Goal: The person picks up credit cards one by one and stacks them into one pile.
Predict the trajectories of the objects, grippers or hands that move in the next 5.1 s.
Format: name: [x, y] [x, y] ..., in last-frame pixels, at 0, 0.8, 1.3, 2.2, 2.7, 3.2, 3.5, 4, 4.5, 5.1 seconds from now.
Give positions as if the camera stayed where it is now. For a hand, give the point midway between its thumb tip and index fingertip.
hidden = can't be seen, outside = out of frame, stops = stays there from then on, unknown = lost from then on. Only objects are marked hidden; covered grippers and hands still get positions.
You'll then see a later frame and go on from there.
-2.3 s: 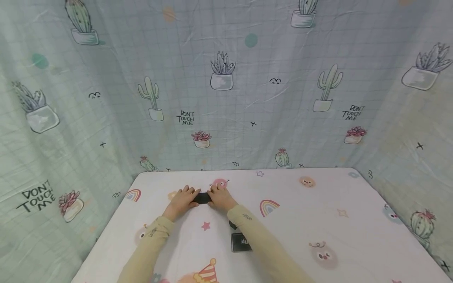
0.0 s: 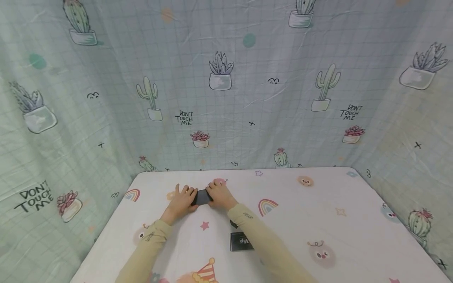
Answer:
plain black card: [202, 197] [203, 198] [206, 199] [212, 204] [216, 209] [222, 213] [226, 216] [234, 218] [240, 222] [244, 232]
left hand: [196, 198] [196, 199] [198, 200] [204, 206] [208, 212] [214, 216] [218, 218] [225, 220] [230, 225] [233, 235]
right hand: [206, 197] [208, 197] [210, 197] [216, 204] [221, 210] [227, 214] [231, 217] [238, 218] [245, 222] [250, 232]

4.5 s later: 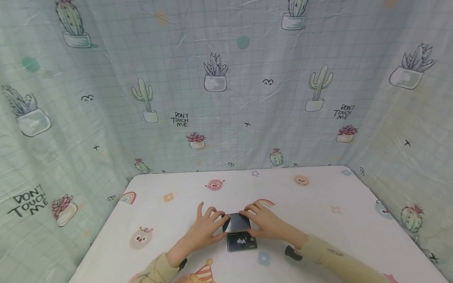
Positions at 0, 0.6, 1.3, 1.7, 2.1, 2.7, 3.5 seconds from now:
plain black card: [236, 222] [240, 232] [243, 236] [242, 240] stops
left hand: [227, 226] [229, 236] unknown
right hand: [241, 222] [247, 232] [249, 237] [249, 240] stops

